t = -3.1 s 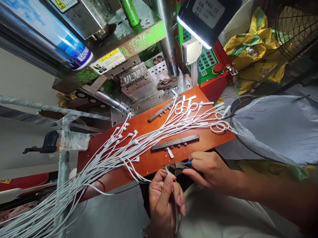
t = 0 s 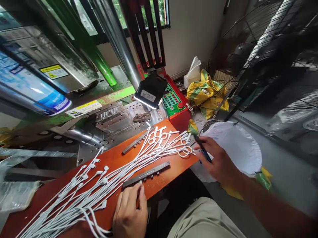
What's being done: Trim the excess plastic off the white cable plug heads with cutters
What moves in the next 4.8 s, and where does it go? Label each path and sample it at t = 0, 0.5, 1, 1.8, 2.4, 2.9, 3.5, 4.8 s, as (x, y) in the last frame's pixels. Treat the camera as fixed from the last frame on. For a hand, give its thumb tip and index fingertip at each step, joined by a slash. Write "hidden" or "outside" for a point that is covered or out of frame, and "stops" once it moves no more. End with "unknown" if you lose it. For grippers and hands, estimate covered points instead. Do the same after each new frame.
blue-handled cutters: (202, 147) (193, 149) (200, 170) (155, 206) (155, 190) (154, 205) (151, 214) (164, 212)
white cable with plug: hidden hidden (184, 172) (136, 234) (130, 220) (145, 225) (142, 225) (151, 225)
left hand: (141, 187)/(142, 184) (137, 194)/(139, 188) (184, 164)/(180, 141) outside/(138, 232) outside/(120, 236) unknown
right hand: (197, 152)/(193, 150) (191, 152)/(187, 151) (190, 178)/(190, 180) (143, 227)/(145, 226) (147, 200)/(144, 206) (147, 225)/(143, 222) (141, 235)/(150, 236) (164, 220)/(175, 220)

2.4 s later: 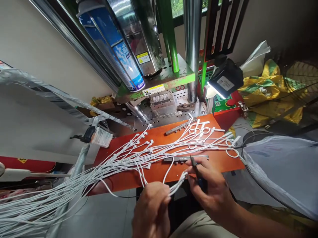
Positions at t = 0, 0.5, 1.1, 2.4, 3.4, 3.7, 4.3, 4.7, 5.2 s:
blue-handled cutters: (198, 174) (195, 186) (190, 191) (196, 196) (195, 198) (194, 195) stops
white cable with plug: (176, 186) (186, 196) (181, 195) (183, 200) (183, 200) (183, 198) (185, 198) stops
right hand: (190, 178)/(187, 181) (190, 196)/(183, 193) (182, 201)/(187, 207) (197, 203)/(204, 209) (196, 203)/(206, 208) (195, 201)/(205, 206) (197, 201)/(206, 207) stops

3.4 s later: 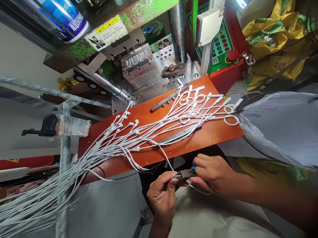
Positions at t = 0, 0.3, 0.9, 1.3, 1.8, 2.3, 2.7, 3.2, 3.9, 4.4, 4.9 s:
blue-handled cutters: (190, 173) (189, 170) (191, 170) (191, 170) (191, 170) (194, 167) (192, 167) (192, 170) (192, 167) (193, 168) (192, 170)
white cable with plug: (177, 177) (178, 175) (179, 175) (178, 173) stops
left hand: (176, 178)/(178, 177) (176, 176)/(178, 177) (178, 176)/(180, 177) (179, 175)/(181, 176) (179, 175)/(181, 176) (176, 172)/(179, 172) (176, 174)/(177, 171) (176, 173)/(179, 172) stops
right hand: (191, 178)/(201, 179) (190, 176)/(200, 177) (192, 176)/(202, 177) (192, 177)/(200, 178) (193, 176)/(202, 179) (197, 173)/(205, 174) (192, 175)/(201, 175) (194, 175)/(202, 177) (195, 173)/(203, 174) (193, 174)/(203, 175) (195, 173)/(205, 180)

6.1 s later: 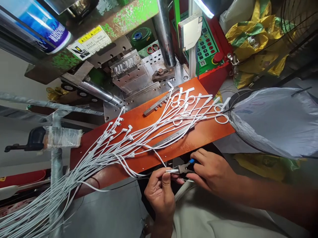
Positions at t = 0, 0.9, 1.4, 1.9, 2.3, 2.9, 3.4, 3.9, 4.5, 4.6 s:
blue-handled cutters: (189, 168) (189, 169) (190, 170) (190, 168) (190, 171) (190, 170) (195, 180) (191, 166) stops
white cable with plug: (173, 171) (173, 171) (173, 170) (174, 171) (174, 169) (174, 173) (177, 176) (174, 168) (176, 170) (176, 172)
left hand: (167, 172)/(170, 171) (169, 172)/(173, 173) (170, 171)/(174, 172) (171, 173)/(172, 167) (173, 169)/(177, 169) (176, 174)/(176, 168) (173, 170)/(180, 172) (173, 174)/(171, 167) (176, 174)/(173, 170) (176, 175)/(174, 171)
right hand: (188, 175)/(198, 175) (189, 174)/(200, 177) (192, 172)/(202, 178) (189, 172)/(201, 174) (190, 175)/(204, 181) (190, 174)/(199, 176) (192, 178)/(212, 197) (191, 170)/(199, 174) stops

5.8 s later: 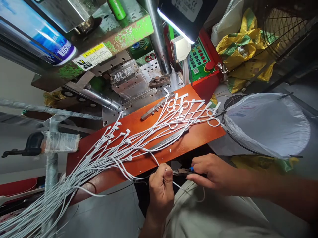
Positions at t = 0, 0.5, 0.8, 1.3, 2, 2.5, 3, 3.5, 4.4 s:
blue-handled cutters: (188, 171) (189, 174) (192, 180) (190, 171) (189, 166) (191, 165) (190, 162) (193, 174) (190, 165)
white cable with plug: (171, 172) (172, 173) (176, 180) (169, 172) (172, 171) (173, 172) (173, 171) stops
left hand: (168, 168)/(172, 182) (169, 171)/(173, 183) (170, 174)/(173, 188) (166, 177)/(166, 169) (172, 174)/(169, 164) (174, 174)/(171, 163) (169, 171)/(174, 167) (172, 169)/(176, 183) (172, 166)/(177, 177)
right hand: (187, 177)/(202, 181) (187, 178)/(204, 187) (188, 179)/(208, 196) (189, 175)/(198, 179) (189, 168)/(197, 175) (190, 169)/(201, 173) (189, 167)/(202, 168) (191, 180)/(211, 187) (190, 169)/(201, 174)

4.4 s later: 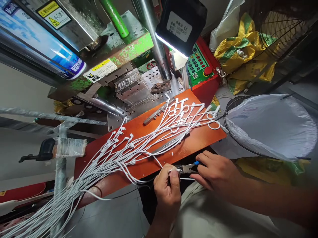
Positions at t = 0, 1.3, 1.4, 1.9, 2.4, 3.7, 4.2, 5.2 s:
blue-handled cutters: (192, 168) (189, 166) (189, 166) (188, 169) (190, 177) (189, 164) (190, 164) (187, 159)
white cable with plug: (174, 171) (172, 169) (172, 170) (171, 170) (171, 171) (171, 163) (172, 160) (172, 159)
left hand: (173, 169)/(179, 180) (166, 167)/(174, 179) (167, 167)/(174, 180) (167, 167)/(174, 181) (167, 170)/(174, 180) (169, 163)/(175, 168) (169, 156)/(175, 172) (168, 156)/(176, 174)
right hand: (192, 171)/(203, 177) (191, 170)/(200, 176) (190, 170)/(200, 175) (189, 173)/(200, 177) (185, 178)/(209, 194) (189, 169)/(198, 175) (190, 169)/(201, 179) (187, 162)/(197, 166)

